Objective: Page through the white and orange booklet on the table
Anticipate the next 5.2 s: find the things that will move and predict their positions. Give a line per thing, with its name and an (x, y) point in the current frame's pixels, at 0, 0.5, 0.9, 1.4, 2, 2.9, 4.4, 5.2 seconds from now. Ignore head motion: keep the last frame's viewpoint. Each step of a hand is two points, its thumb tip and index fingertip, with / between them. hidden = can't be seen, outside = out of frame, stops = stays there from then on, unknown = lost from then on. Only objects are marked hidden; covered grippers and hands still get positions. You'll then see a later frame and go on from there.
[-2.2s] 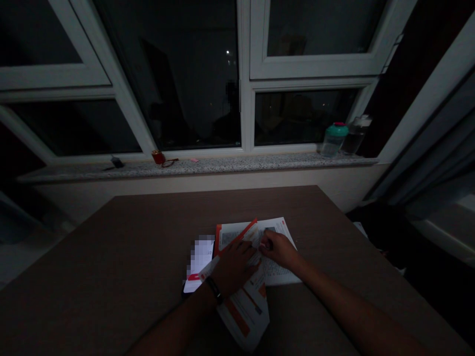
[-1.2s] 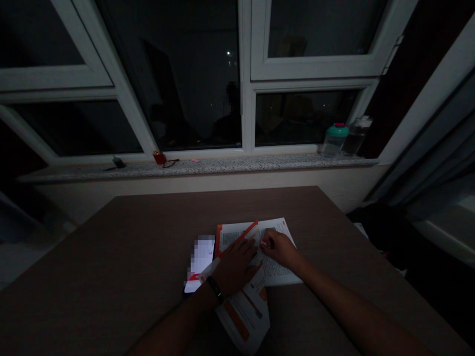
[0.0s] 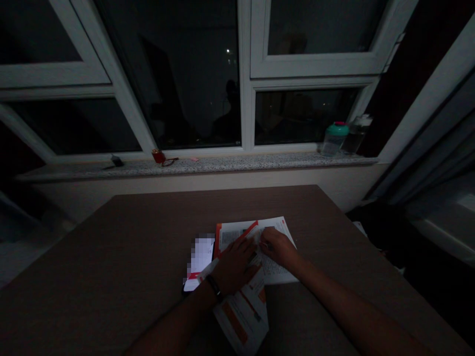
loose white and orange printed page: (238, 283) (237, 286) (237, 287) (237, 288) (235, 292) (232, 293) (227, 297) (224, 298)
left hand: (259, 267)/(259, 246) (256, 265)/(260, 251) (255, 265)/(260, 250) (255, 268)/(260, 249) (254, 267)/(261, 249) (254, 273)/(264, 253) (257, 272)/(264, 260) (256, 273)/(265, 257)

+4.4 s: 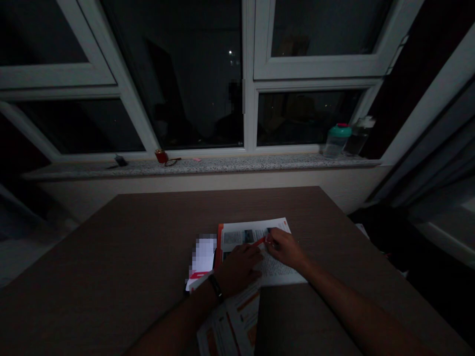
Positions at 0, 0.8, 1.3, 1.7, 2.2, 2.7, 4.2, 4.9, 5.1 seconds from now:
loose white and orange printed page: (229, 298) (226, 299) (227, 299) (227, 299) (227, 294) (224, 287) (225, 286) stops
left hand: (259, 273)/(266, 261) (258, 274)/(267, 258) (259, 276)/(267, 261) (260, 276)/(269, 257) (255, 268)/(263, 252) (256, 261)/(264, 246) stops
right hand: (270, 244)/(270, 246) (270, 243)/(270, 245) (274, 234)/(274, 237) (267, 248)/(270, 252) (270, 238)/(272, 241) (265, 241)/(267, 244) (266, 234)/(267, 240) stops

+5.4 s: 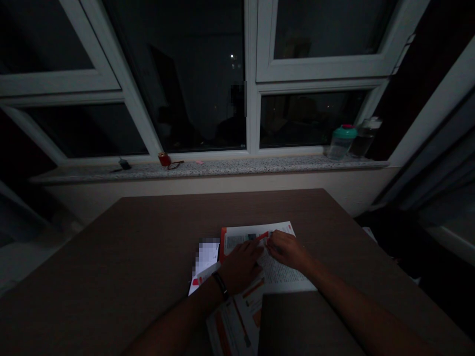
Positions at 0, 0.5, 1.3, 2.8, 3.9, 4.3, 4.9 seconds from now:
loose white and orange printed page: (233, 292) (235, 288) (237, 283) (238, 281) (237, 278) (240, 275) (239, 275)
small pink and white stick: hidden hidden (268, 241) (269, 241) (266, 255) (268, 243) (267, 246)
right hand: (271, 247)/(271, 251) (271, 242)/(274, 248) (270, 243)/(272, 246) (270, 245)/(274, 246) (267, 260)/(268, 259) (270, 247)/(274, 248) (269, 248)/(273, 249)

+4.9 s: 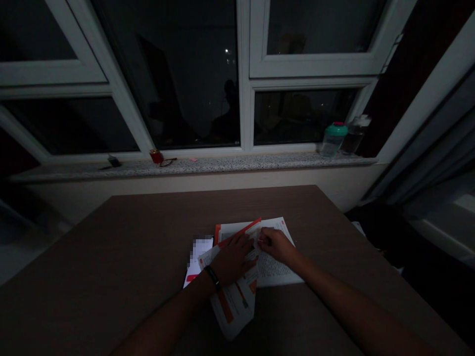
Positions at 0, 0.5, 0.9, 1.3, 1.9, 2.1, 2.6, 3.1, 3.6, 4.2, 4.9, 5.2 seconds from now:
loose white and orange printed page: (232, 270) (233, 270) (235, 267) (236, 265) (236, 265) (235, 264) (235, 261) (235, 260) (236, 257) (236, 256) (238, 251) (238, 251)
right hand: (262, 244)/(265, 244) (262, 243)/(266, 243) (260, 245)/(266, 246) (261, 245)/(264, 245) (262, 254)/(264, 253) (262, 248)/(265, 248) (262, 252)/(263, 252) (261, 251)/(262, 250) (261, 246)/(264, 247) (261, 248)/(264, 249) (261, 249)/(264, 249) (262, 244)/(265, 245)

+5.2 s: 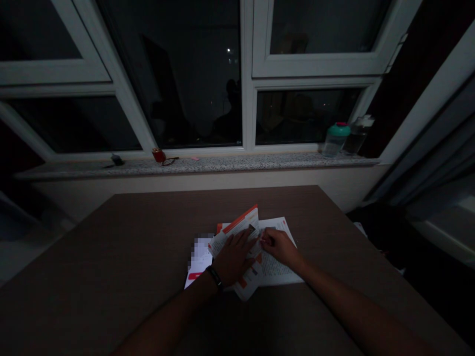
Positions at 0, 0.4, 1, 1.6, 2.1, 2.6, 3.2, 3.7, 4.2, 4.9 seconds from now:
small pink and white stick: (262, 240) (260, 251) (261, 244) (259, 248) (259, 246) (259, 248) (258, 252) (258, 255) (268, 237) (271, 235)
right hand: (264, 244)/(267, 245) (262, 253)/(264, 252) (262, 248)/(265, 248) (261, 250)/(264, 251) (260, 249)/(263, 250) (260, 252)/(264, 253) (259, 257)/(264, 257) (261, 259)/(264, 259) (270, 237)/(269, 238) (272, 236)/(270, 235)

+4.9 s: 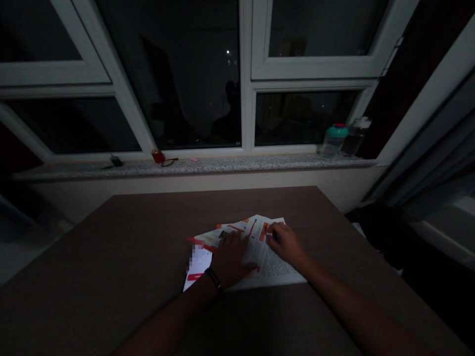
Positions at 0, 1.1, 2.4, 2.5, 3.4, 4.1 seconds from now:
loose white and orange printed page: (235, 246) (237, 248) (243, 251) stops
small pink and white stick: (269, 235) (269, 233) (271, 228) (272, 228) (264, 228) (265, 232)
left hand: (256, 266)/(249, 239) (252, 256)/(252, 241) (256, 265)/(260, 249) (257, 265)/(260, 249) (260, 267)/(265, 242) (261, 267)/(263, 246)

